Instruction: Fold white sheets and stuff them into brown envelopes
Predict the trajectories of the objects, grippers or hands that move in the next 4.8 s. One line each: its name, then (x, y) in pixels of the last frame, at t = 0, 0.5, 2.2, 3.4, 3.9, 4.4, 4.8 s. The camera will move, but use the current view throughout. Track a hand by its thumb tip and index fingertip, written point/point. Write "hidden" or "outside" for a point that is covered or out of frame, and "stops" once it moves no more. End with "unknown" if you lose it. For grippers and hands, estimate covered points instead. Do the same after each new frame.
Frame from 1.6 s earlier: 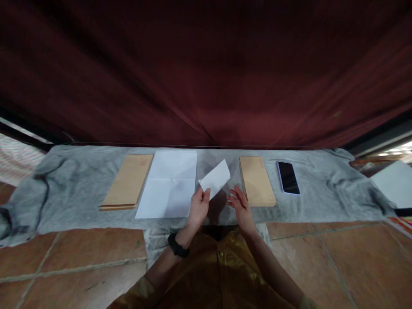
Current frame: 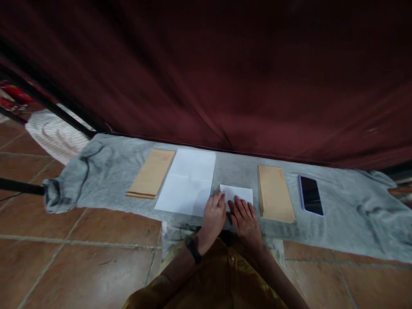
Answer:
brown envelope: (153, 171) (153, 171) (153, 172) hidden (145, 172) (139, 164) (187, 182)
left hand: (223, 205)/(226, 195) (180, 193)/(172, 180) (135, 186)/(131, 189) unknown

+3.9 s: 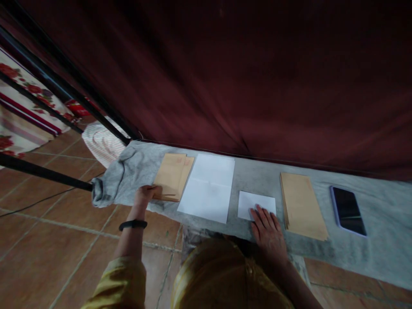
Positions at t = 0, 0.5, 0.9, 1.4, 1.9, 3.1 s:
brown envelope: (169, 174) (167, 167) (209, 186) (213, 194) (217, 195) (218, 203)
left hand: (158, 187)/(155, 190) (172, 190)/(166, 190) (221, 204)/(216, 201) (233, 212)/(227, 211) (228, 222)/(227, 194) (224, 227)/(227, 190)
right hand: (255, 226)/(251, 211) (255, 225)/(253, 210) (254, 223)/(251, 209) (236, 206)/(233, 209) (243, 204)/(240, 206) (247, 209)/(243, 207)

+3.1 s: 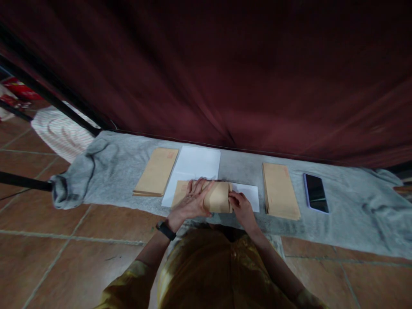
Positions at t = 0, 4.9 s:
brown envelope: (203, 196) (234, 224)
left hand: (210, 218)/(212, 182) (228, 241)/(244, 212)

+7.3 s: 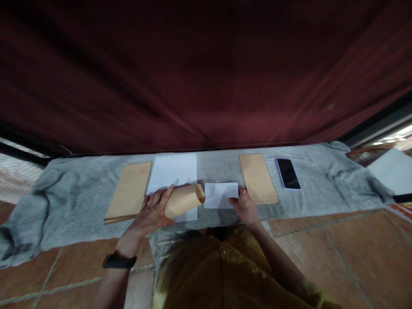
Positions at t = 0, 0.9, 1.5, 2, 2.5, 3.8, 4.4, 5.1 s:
folded white sheet: (221, 195) (225, 195) (228, 192) (224, 190) hidden (220, 191) (220, 188) (221, 187)
brown envelope: (176, 203) (179, 200) (181, 200) (181, 199) (181, 199) (186, 198) (195, 198) (199, 194)
left hand: (170, 219)/(171, 187) (175, 215)/(175, 185) (178, 215)/(176, 186) (179, 217)/(177, 185) (179, 218)/(177, 185) (182, 218)/(184, 184) (190, 215)/(193, 183) (191, 211)/(196, 179)
right hand: (232, 199)/(237, 192) (246, 199)/(242, 197) (246, 197)/(243, 195) (239, 192)/(236, 195) unknown

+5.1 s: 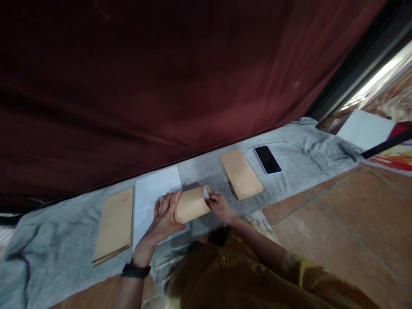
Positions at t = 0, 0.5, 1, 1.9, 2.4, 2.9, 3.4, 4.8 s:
brown envelope: (185, 206) (185, 206) (191, 186) (197, 185) (196, 184) (196, 185) (198, 185) (202, 186)
left hand: (183, 225)/(179, 192) (182, 225)/(179, 193) (185, 210)/(171, 190) (206, 209)/(201, 203) (204, 209)/(199, 207) (202, 209)/(198, 206) (203, 206)/(200, 205) (203, 210)/(198, 206)
right hand: (203, 202)/(201, 204) (205, 203)/(209, 187) unknown

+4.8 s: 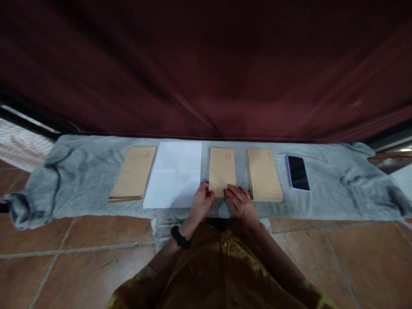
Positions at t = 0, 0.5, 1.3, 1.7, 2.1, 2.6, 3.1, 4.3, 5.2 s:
left hand: (216, 194)/(212, 188) (221, 209)/(228, 196) (223, 204)/(226, 197) (222, 204)/(225, 198) (223, 205)/(225, 198) (224, 205)/(226, 198) (217, 203)/(221, 197) (212, 199)/(215, 197) (212, 197)/(215, 196)
right hand: (232, 201)/(224, 191) (233, 202)/(224, 191) (233, 200)/(226, 194) (233, 200)/(228, 195) (234, 201)/(227, 195) (234, 202)/(228, 194) (232, 205)/(225, 196) (233, 197)/(231, 196) (232, 195)/(233, 195)

